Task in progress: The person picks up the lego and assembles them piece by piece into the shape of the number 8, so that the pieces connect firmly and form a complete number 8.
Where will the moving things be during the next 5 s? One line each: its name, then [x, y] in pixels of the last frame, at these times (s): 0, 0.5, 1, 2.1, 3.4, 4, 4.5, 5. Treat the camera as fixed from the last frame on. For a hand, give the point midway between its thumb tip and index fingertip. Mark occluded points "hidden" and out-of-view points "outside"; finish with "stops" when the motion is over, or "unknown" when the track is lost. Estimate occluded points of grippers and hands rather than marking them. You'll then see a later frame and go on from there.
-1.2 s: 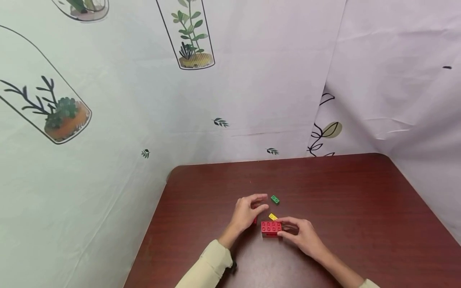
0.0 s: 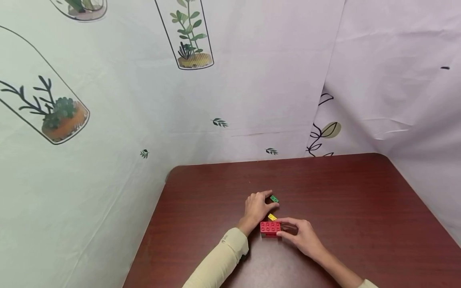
small green lego brick: [274, 199] [274, 199] [271, 200] [261, 206] [260, 223] stops
left hand: [274, 199] [274, 199] [271, 200] [263, 207] [261, 227] stops

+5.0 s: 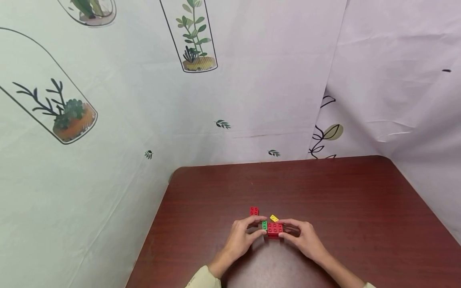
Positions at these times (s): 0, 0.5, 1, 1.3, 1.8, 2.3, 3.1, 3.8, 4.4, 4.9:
right hand: [275, 232] [275, 232] [275, 232] [275, 232] [275, 232] [283, 223] [274, 218] [270, 220] stops

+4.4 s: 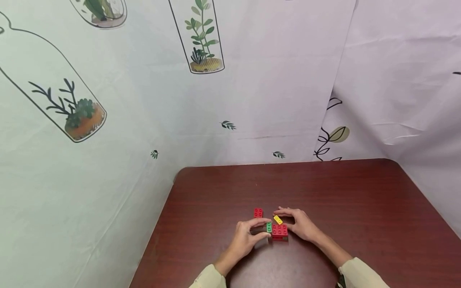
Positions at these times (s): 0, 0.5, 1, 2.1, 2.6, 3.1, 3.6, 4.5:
small yellow lego brick: [278, 220] [281, 221] [287, 222] [286, 222] [286, 225] stops
right hand: [275, 222] [278, 223] [283, 224] [285, 224] [284, 228] [282, 231] stops

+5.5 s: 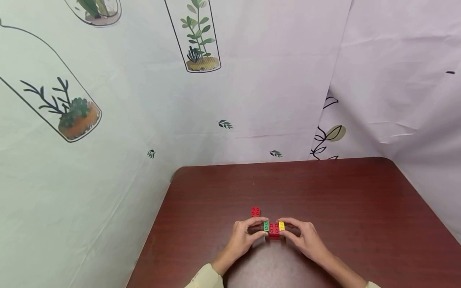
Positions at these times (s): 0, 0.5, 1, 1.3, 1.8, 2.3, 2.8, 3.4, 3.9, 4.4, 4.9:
red 2x4 lego brick: [256, 212] [256, 212] [256, 212] [256, 212] [256, 212] [256, 216] [256, 214] [257, 214] [256, 215] [259, 212] [267, 217]
left hand: [266, 230] [266, 230] [254, 210] [251, 212] [253, 218] [253, 218] [252, 218] [251, 218] [251, 218] [254, 217] [261, 221]

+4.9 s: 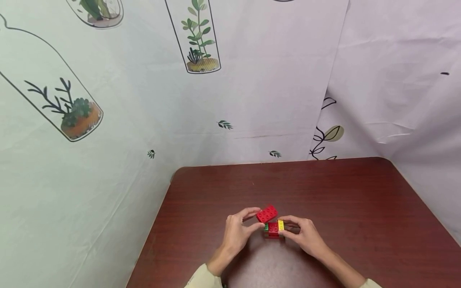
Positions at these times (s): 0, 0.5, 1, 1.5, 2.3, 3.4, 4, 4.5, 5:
red 2x4 lego brick: [267, 214] [272, 219] [273, 221] stops

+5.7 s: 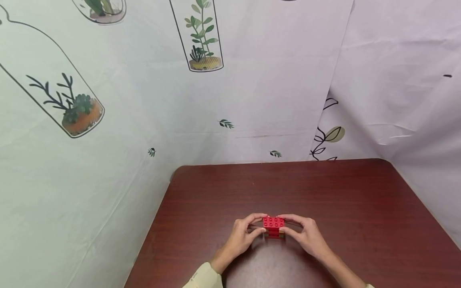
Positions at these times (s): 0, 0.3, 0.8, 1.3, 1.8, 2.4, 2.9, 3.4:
red and green lego assembly: [274, 234] [274, 234] [274, 235] [275, 235] [276, 236] [277, 232] [276, 228] [276, 224]
small green lego brick: hidden hidden hidden [267, 232] [267, 232] [269, 220] [268, 215] [268, 212]
small yellow lego brick: hidden hidden hidden [282, 232] [283, 232] [284, 221] [283, 215] [282, 211]
red 2x4 lego brick: [273, 222] [273, 222] [274, 223] [274, 223] [275, 223] [276, 213] [276, 208] [274, 204]
left hand: [265, 226] [265, 226] [264, 229] [262, 226] [266, 228] [267, 222] [266, 219] [266, 217]
right hand: [276, 227] [277, 226] [278, 226] [280, 230] [281, 231] [283, 224] [283, 221] [281, 218]

